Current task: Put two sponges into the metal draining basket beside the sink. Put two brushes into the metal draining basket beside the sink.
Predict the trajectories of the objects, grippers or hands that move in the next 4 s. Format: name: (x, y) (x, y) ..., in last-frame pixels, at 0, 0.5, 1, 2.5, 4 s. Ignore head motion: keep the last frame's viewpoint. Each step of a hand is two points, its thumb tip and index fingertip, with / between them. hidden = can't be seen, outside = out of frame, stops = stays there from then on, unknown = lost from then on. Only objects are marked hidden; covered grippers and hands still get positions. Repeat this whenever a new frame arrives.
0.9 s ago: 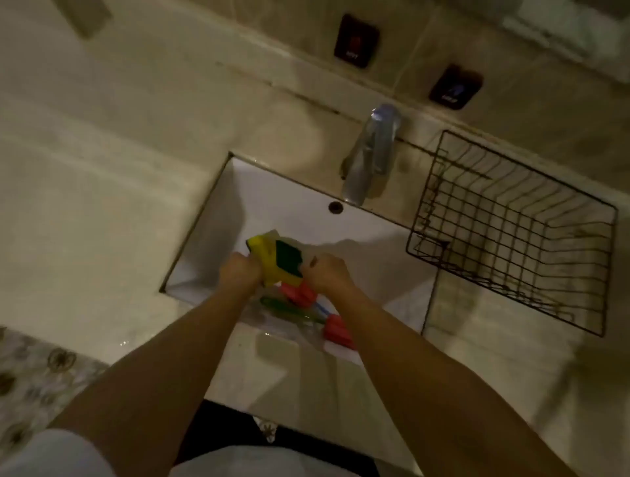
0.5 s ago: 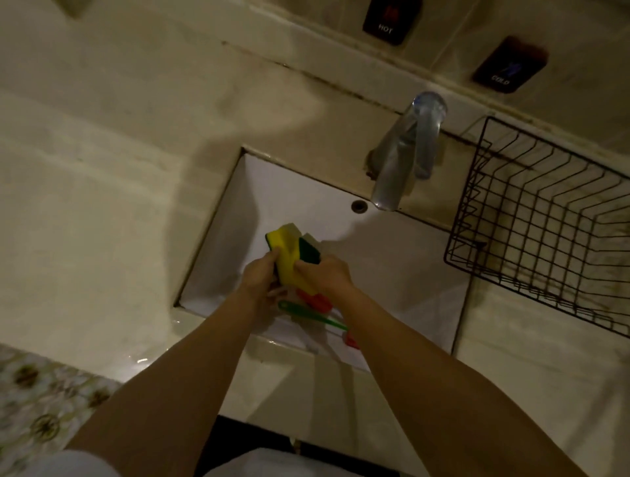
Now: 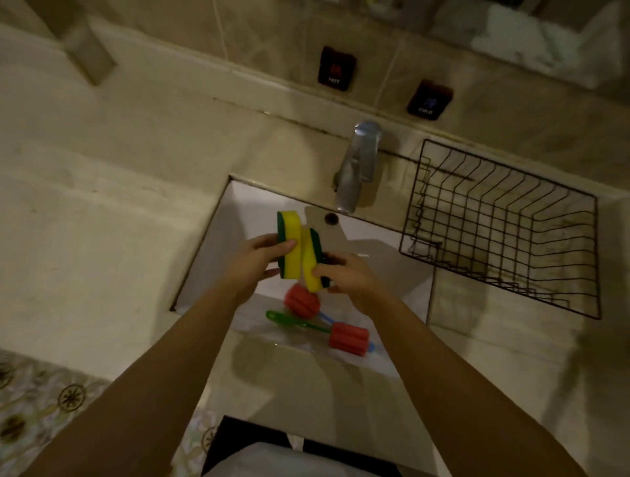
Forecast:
yellow and green sponge: (289, 244) (421, 221) (437, 224) (465, 187) (454, 186)
yellow and green sponge: (314, 260) (492, 249) (470, 198) hidden (447, 205)
left hand: (294, 245)/(290, 239) (436, 250)/(429, 203) (438, 239)/(440, 193) (459, 199)/(467, 167) (297, 306)/(296, 306)
right hand: (313, 272)/(311, 264) (485, 269)/(498, 231) (469, 213)/(471, 188) (463, 253)/(476, 223) (353, 328)/(351, 329)

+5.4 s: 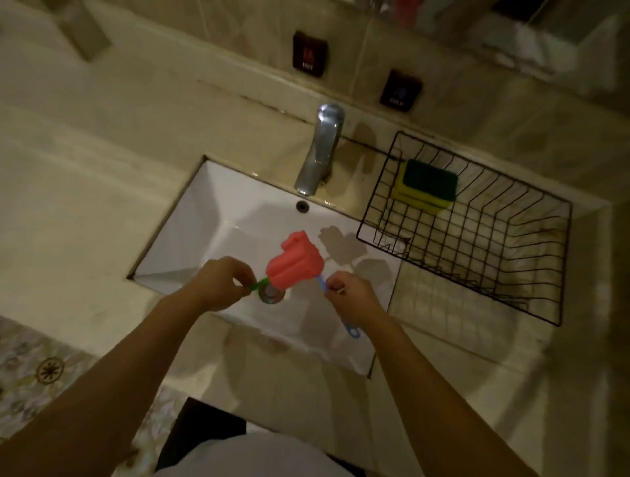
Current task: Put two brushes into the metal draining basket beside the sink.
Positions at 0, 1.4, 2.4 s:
red sponge brush with green handle: (266, 281) (417, 269) (429, 249)
red sponge brush with blue handle: (321, 281) (446, 230) (438, 230)
left hand: (248, 290)/(255, 284) (442, 297)/(438, 289) (467, 266)/(454, 256)
right hand: (328, 291)/(327, 293) (460, 241)/(451, 233) (503, 210)/(499, 205)

